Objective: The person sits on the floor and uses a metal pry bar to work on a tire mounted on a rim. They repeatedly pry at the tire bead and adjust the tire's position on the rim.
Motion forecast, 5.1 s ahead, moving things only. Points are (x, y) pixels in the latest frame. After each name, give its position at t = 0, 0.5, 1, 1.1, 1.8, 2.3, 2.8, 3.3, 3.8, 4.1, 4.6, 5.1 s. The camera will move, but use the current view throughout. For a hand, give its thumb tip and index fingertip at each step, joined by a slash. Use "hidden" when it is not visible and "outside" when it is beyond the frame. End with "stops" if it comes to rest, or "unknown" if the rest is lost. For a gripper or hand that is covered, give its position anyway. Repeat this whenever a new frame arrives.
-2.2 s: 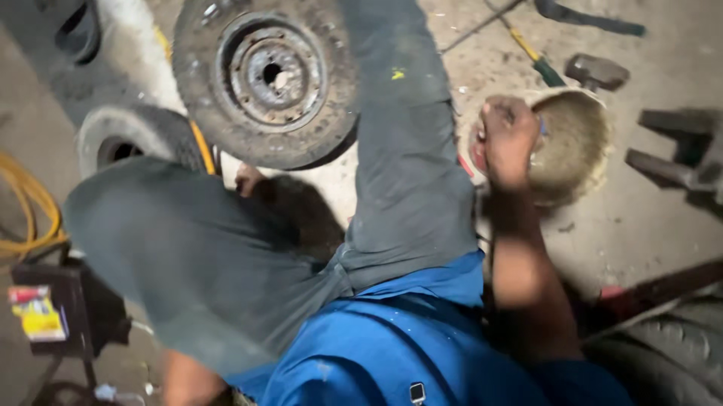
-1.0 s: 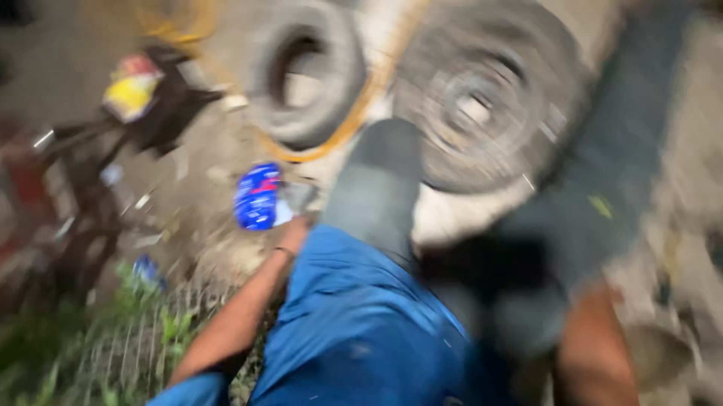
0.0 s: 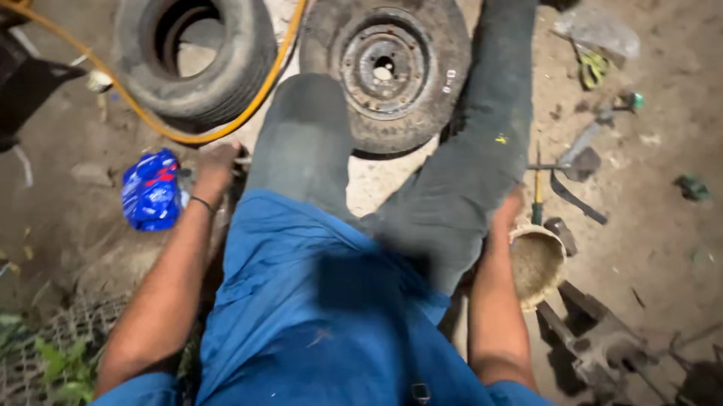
metal T-handle socket wrench: (547, 167) (547, 167) (535, 154) (530, 149) (493, 110) (441, 60) (427, 60) outside (472, 105) (428, 49) (515, 22) (461, 113)
left hand: (237, 141)/(242, 151) (346, 97)/(319, 68) (346, 85)/(321, 74) (349, 86)/(322, 77) (359, 81)/(328, 67) (352, 78)/(326, 74) (346, 78)/(321, 72) (477, 53)/outside (495, 51)/outside (470, 97)/(501, 88) (492, 57)/(515, 14) (520, 40)/outside
right hand: (504, 171)/(516, 163) (451, 167)/(459, 167) (453, 168)/(460, 171) (494, 166)/(500, 172) (527, 111)/(534, 112) (454, 94)/(472, 92) (434, 99)/(443, 91) (457, 98)/(465, 76) (443, 147)/(478, 118) (501, 112)/(525, 90) (438, 130)/(444, 118) (429, 159)/(436, 171)

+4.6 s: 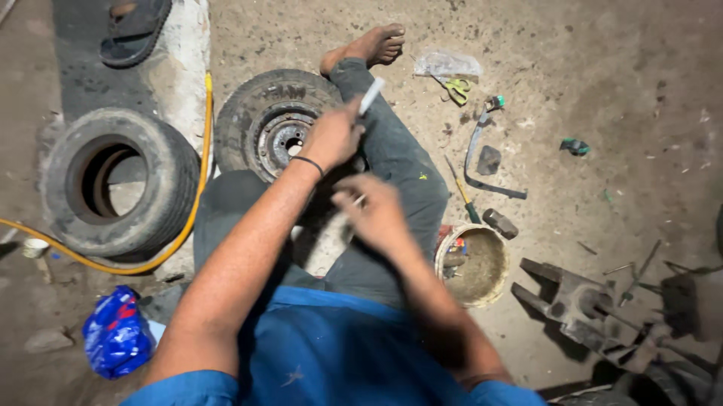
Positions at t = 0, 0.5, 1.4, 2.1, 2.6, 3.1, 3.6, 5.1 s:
metal T-handle socket wrench: (364, 105) (352, 184) (324, 151) (312, 160) (341, 166) (335, 163) (355, 171) (332, 141)
left hand: (364, 127)/(366, 94) (375, 113)/(384, 81) (366, 140)/(388, 126) (380, 140)/(394, 128) (342, 94)/(323, 49) (363, 150)/(363, 123) (378, 90)/(358, 39) unknown
right hand: (342, 198)/(344, 187) (348, 221)/(359, 228) (365, 177)/(371, 171) (394, 160)/(403, 140) (344, 198)/(355, 197) (390, 122)/(391, 104) (348, 199)/(358, 207) (363, 190)/(370, 195)

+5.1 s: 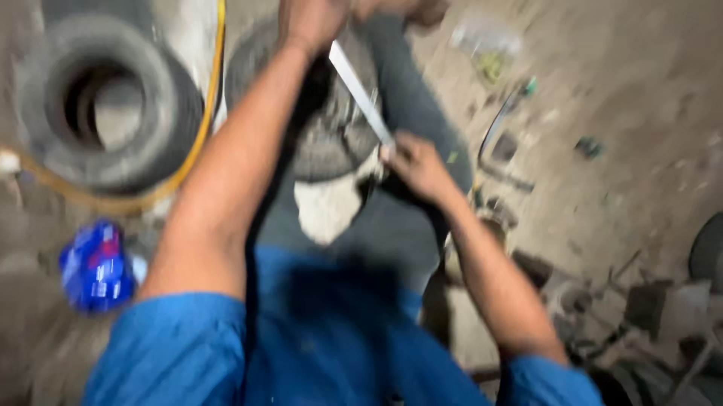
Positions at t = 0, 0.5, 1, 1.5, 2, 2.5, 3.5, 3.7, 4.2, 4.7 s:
metal T-handle socket wrench: (361, 99) (366, 99) (406, 124) (404, 99) (377, 120) (376, 57) (324, 92) (351, 76) (387, 103) (381, 94)
right hand: (387, 158)/(392, 164) (351, 149)/(345, 150) (407, 156)/(395, 171) (409, 132)/(417, 144) (354, 142)/(357, 128) (412, 134)/(416, 137) (434, 108)/(439, 92) (449, 101)/(453, 94) (430, 126)/(433, 125) (337, 150)/(340, 135)

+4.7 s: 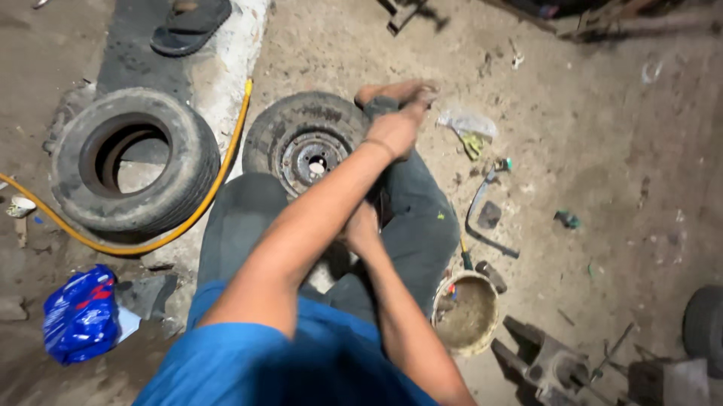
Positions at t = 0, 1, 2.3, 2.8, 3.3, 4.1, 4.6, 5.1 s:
metal T-handle socket wrench: (381, 164) (372, 148) (374, 157) (383, 144) (356, 149) (377, 133) (364, 138) (358, 120)
left hand: (404, 128)/(409, 82) (332, 83)/(321, 79) (343, 149)/(326, 137) unknown
right hand: (339, 209)/(343, 196) (415, 164)/(426, 182) (411, 119)/(419, 129) (409, 169)/(431, 184) (368, 164)/(378, 156) (387, 129)/(396, 120) (371, 138)/(380, 132) (341, 223)/(344, 215)

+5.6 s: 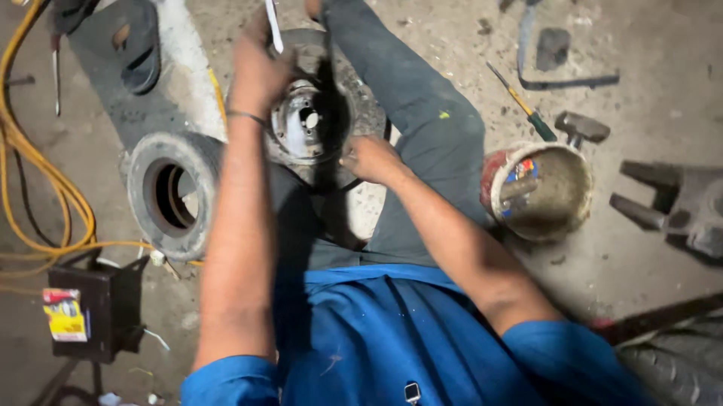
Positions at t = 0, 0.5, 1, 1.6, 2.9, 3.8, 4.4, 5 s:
metal T-handle socket wrench: (275, 28) (315, 56) (284, 31) (293, 69) (310, 72) (292, 16) (335, 63) (328, 79)
left hand: (289, 39)/(264, 6) (311, 32)/(258, 9) (301, 48)/(271, 14) (276, 44)/(255, 11) (279, 17)/(230, 1) (314, 18)/outside (299, 17)/outside (321, 43)/(306, 53)
right hand: (344, 161)/(348, 154) (341, 164)/(346, 153) (339, 161)/(346, 153) (342, 161)/(345, 153) (342, 165)/(349, 159) (352, 151)/(357, 142) (348, 161)/(354, 152) (348, 164)/(353, 156)

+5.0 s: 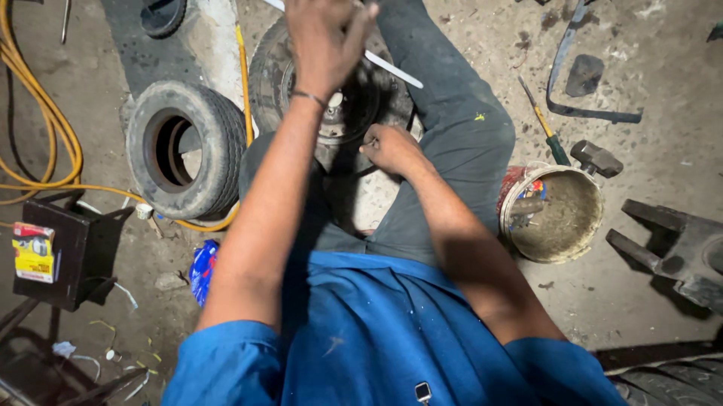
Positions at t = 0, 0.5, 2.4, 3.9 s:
metal T-handle socket wrench: (367, 56) (260, 9) hidden (320, 83)
left hand: (369, 17)/(350, 24) (351, 19)/(341, 9) unknown
right hand: (363, 150)/(370, 143) (361, 148)/(369, 141) (371, 145)/(377, 139) (310, 114)/(315, 115)

